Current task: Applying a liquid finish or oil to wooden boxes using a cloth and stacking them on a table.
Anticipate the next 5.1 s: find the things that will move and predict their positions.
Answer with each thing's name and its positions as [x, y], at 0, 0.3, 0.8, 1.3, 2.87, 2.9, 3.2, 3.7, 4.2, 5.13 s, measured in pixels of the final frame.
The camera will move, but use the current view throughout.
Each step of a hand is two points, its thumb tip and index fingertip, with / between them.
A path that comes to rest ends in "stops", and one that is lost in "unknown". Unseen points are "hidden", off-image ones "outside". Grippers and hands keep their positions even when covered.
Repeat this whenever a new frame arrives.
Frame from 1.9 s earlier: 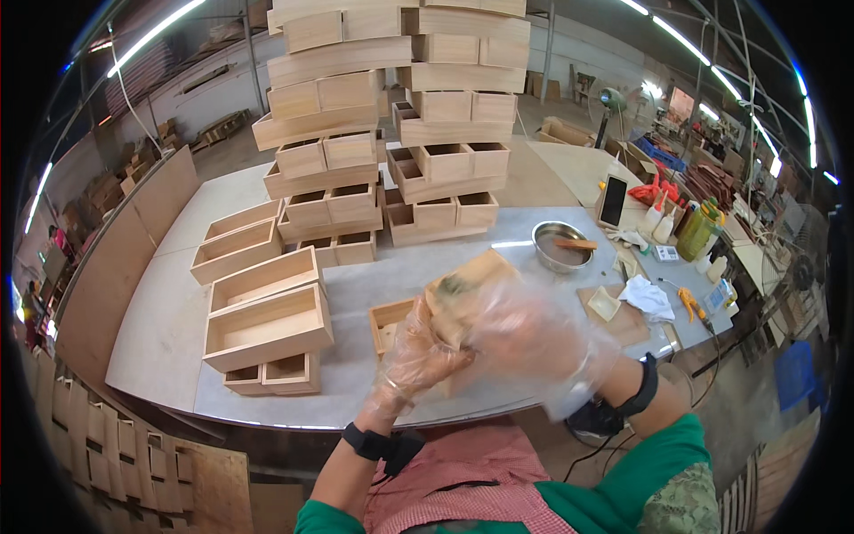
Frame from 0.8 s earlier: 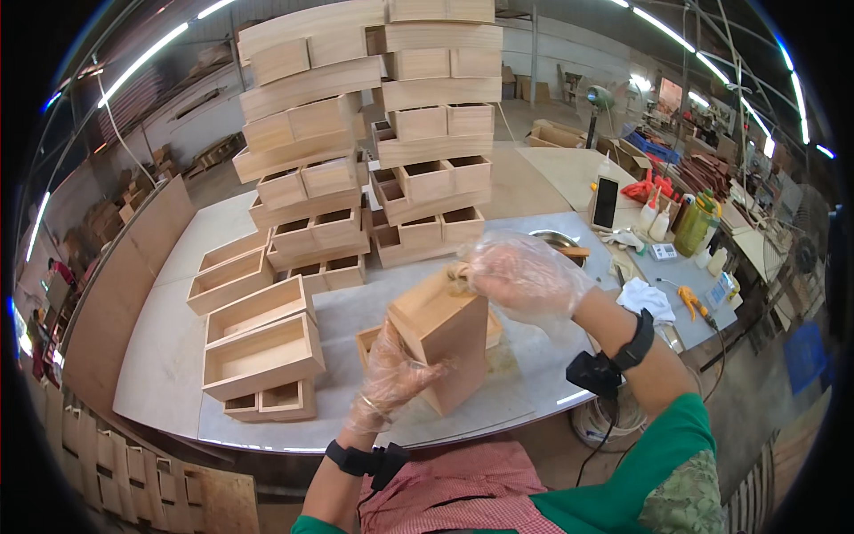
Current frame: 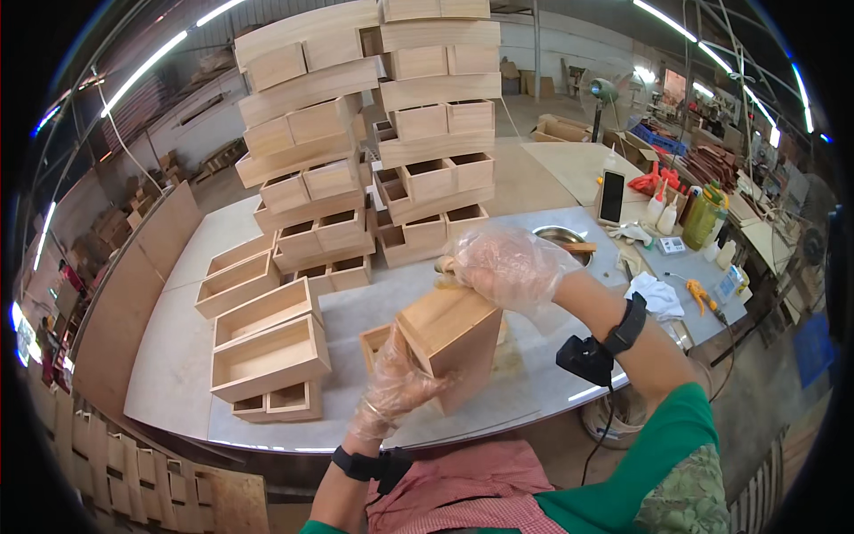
rectangular wooden box: [452, 342] [445, 339] [461, 360] [461, 368] [465, 376] [464, 376] [457, 380] [460, 379] [464, 374] [467, 372]
small stained cloth wad: [448, 270] [505, 302] [539, 280] [553, 276] [450, 368] [426, 382] [512, 314] [519, 316] [423, 403] [435, 396]
left hand: [461, 375]/[428, 315] [462, 374]/[424, 314] [479, 377]/[444, 321] [496, 387]/[476, 335] [426, 433]/[403, 401] [427, 431]/[404, 400] [429, 430]/[403, 398] [431, 428]/[405, 395] stops
right hand: [466, 280]/[449, 270] [523, 326]/[497, 310] [545, 309]/[530, 286] [565, 298]/[564, 293] [481, 386]/[466, 371] [459, 402]/[442, 388] [507, 347]/[505, 342] [502, 354]/[495, 342] [444, 425]/[418, 415] [448, 422]/[430, 407]

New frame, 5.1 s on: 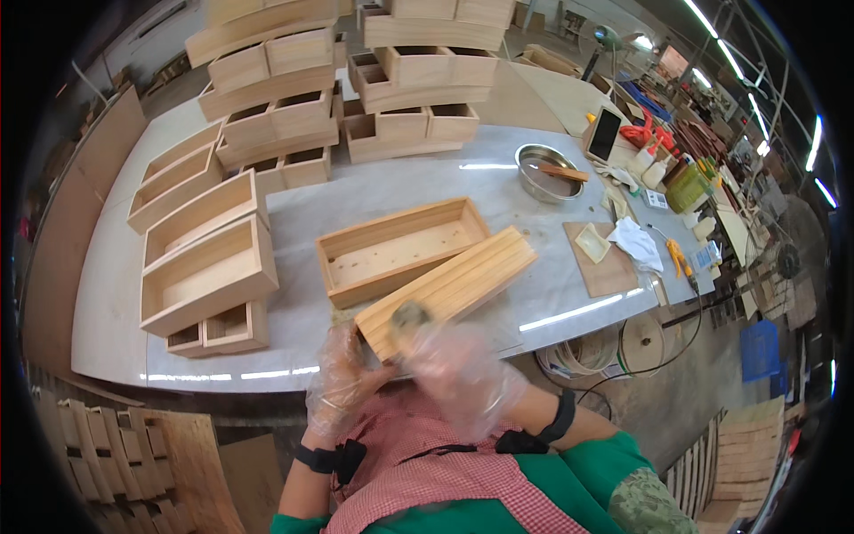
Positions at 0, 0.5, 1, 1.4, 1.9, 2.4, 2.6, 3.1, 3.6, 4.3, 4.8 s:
rectangular wooden box: [447, 292] [441, 292] [434, 294] [436, 295] [436, 296] [445, 293] [436, 297] [440, 264] [435, 253] [431, 252] [438, 244]
small stained cloth wad: [410, 320] [452, 279] [511, 261] [519, 241] [484, 251] [535, 242] [527, 240] [484, 184] [459, 162] [403, 195] [406, 211]
left hand: [405, 356]/[376, 314] [399, 358]/[370, 319] [396, 361]/[368, 322] [387, 364]/[362, 322] [389, 365]/[363, 320] [401, 356]/[367, 310] [394, 362]/[353, 307] [442, 315]/[392, 217] [450, 282]/[405, 212] [448, 276]/[408, 209] [439, 277]/[400, 214]
right hand: [425, 354]/[404, 335] [457, 304]/[448, 285] [513, 290]/[500, 259] [514, 268]/[512, 259] [476, 290]/[473, 274] [529, 270]/[523, 256] [531, 261]/[523, 243] [515, 248]/[502, 223] [481, 206]/[453, 192] [446, 244]/[410, 213] [446, 289]/[418, 270]

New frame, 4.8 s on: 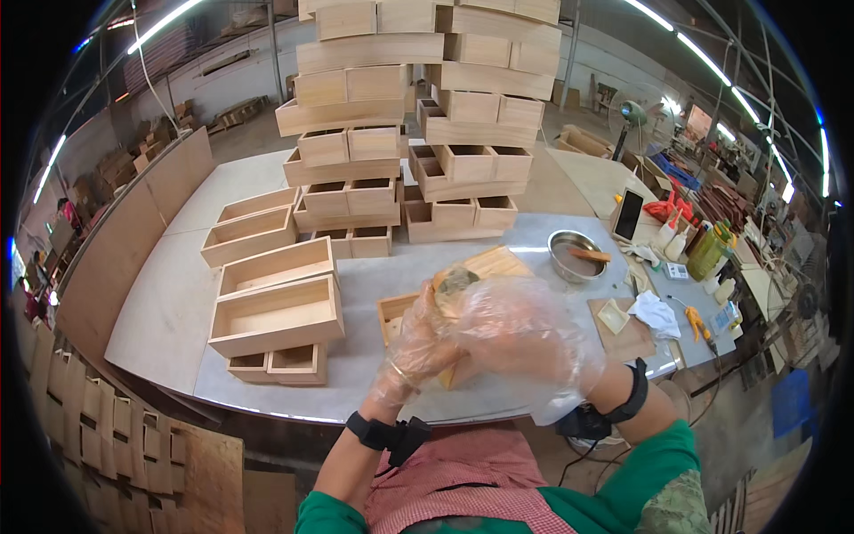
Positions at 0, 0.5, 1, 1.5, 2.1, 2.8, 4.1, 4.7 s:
rectangular wooden box: [478, 314] [475, 315] [473, 315] [473, 312] [477, 318] [472, 317] [460, 368] [461, 375]
small stained cloth wad: [456, 286] [511, 273] [513, 263] [544, 300] [523, 254] [522, 267] [524, 322] [510, 316]
left hand: [477, 339]/[450, 288] [486, 337]/[452, 285] [483, 339]/[449, 286] [481, 339]/[447, 287] [490, 348]/[459, 291] [484, 344]/[454, 290] [426, 426]/[398, 368] [436, 428]/[402, 370]
right hand: [482, 345]/[462, 329] [537, 300]/[517, 286] [528, 288]/[503, 262] [548, 317]/[537, 298] [527, 307]/[516, 287] [527, 332]/[516, 311] [525, 354]/[526, 342] [499, 346]/[500, 329]

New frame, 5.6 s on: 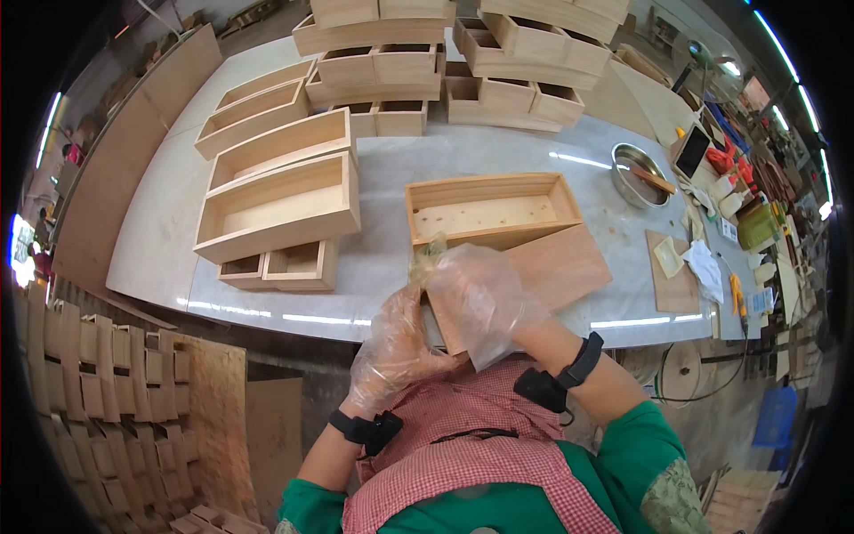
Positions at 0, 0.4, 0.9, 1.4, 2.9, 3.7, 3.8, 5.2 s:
rectangular wooden box: [520, 284] [507, 286] [513, 287] [510, 286] [513, 289] [434, 325] [372, 375] hidden
small stained cloth wad: [427, 263] [597, 259] [526, 290] [596, 239] [603, 261] hidden hidden hidden
left hand: [469, 347]/[434, 283] [461, 348]/[424, 281] [463, 346]/[430, 282] [463, 348]/[428, 283] [457, 354]/[427, 285] [373, 360]/[341, 316] [327, 407]/[288, 350] unknown
right hand: [457, 324]/[438, 293] [583, 287]/[577, 283] [525, 332]/[512, 317] [576, 275]/[577, 265] [602, 275]/[605, 275] [510, 210]/[503, 203] [485, 213]/[478, 206] [357, 261]/[359, 252]

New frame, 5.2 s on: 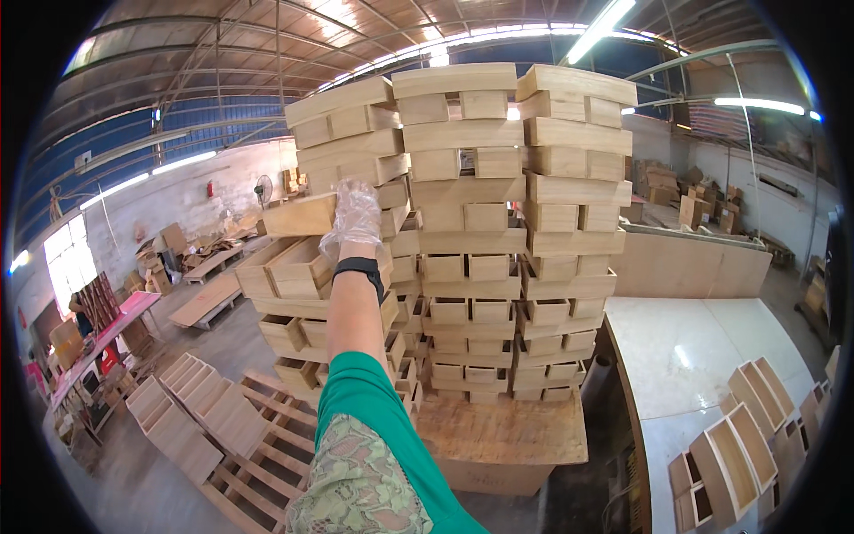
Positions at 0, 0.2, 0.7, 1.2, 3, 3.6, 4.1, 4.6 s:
left hand: [364, 206]/[367, 192] [374, 206]/[376, 185] [383, 223]/[378, 201] [481, 275]/[479, 248] outside outside unknown

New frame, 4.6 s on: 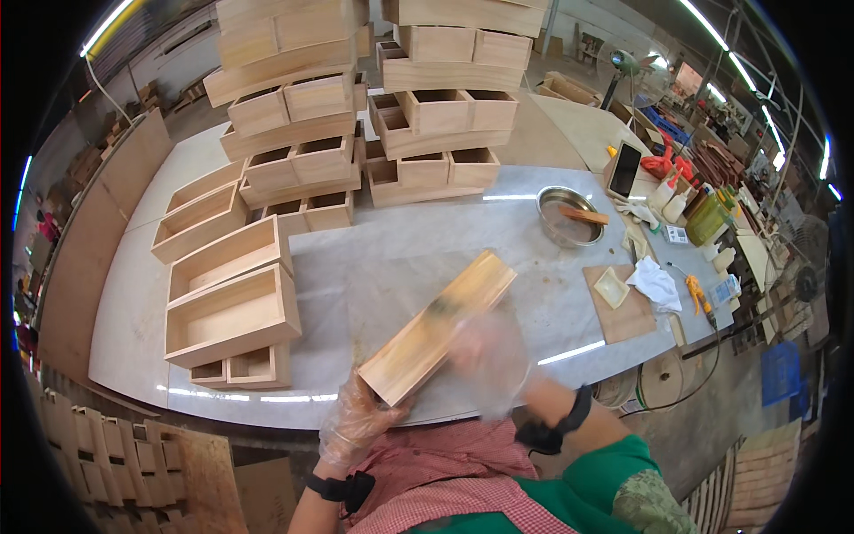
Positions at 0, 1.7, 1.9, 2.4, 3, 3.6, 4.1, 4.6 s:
rectangular wooden box: [436, 327] [437, 325] [438, 331] [435, 329] [425, 333] [442, 327] [441, 327] [415, 340]
small stained cloth wad: [443, 312] [376, 381] [412, 324] [438, 289] [376, 368] [503, 269] [512, 252] [490, 264]
left hand: [415, 407]/[389, 353] [409, 400]/[386, 359] [417, 398]/[389, 355] [419, 397]/[392, 354] [417, 401]/[398, 360] [422, 395]/[392, 355] [416, 394]/[389, 357] [410, 396]/[363, 329]
right hand: [452, 349]/[441, 329] [403, 402]/[376, 388] [429, 364]/[410, 351] [437, 335]/[432, 328] [416, 408]/[377, 390] [492, 309]/[487, 300] [518, 264]/[508, 247] [510, 314]/[489, 286]

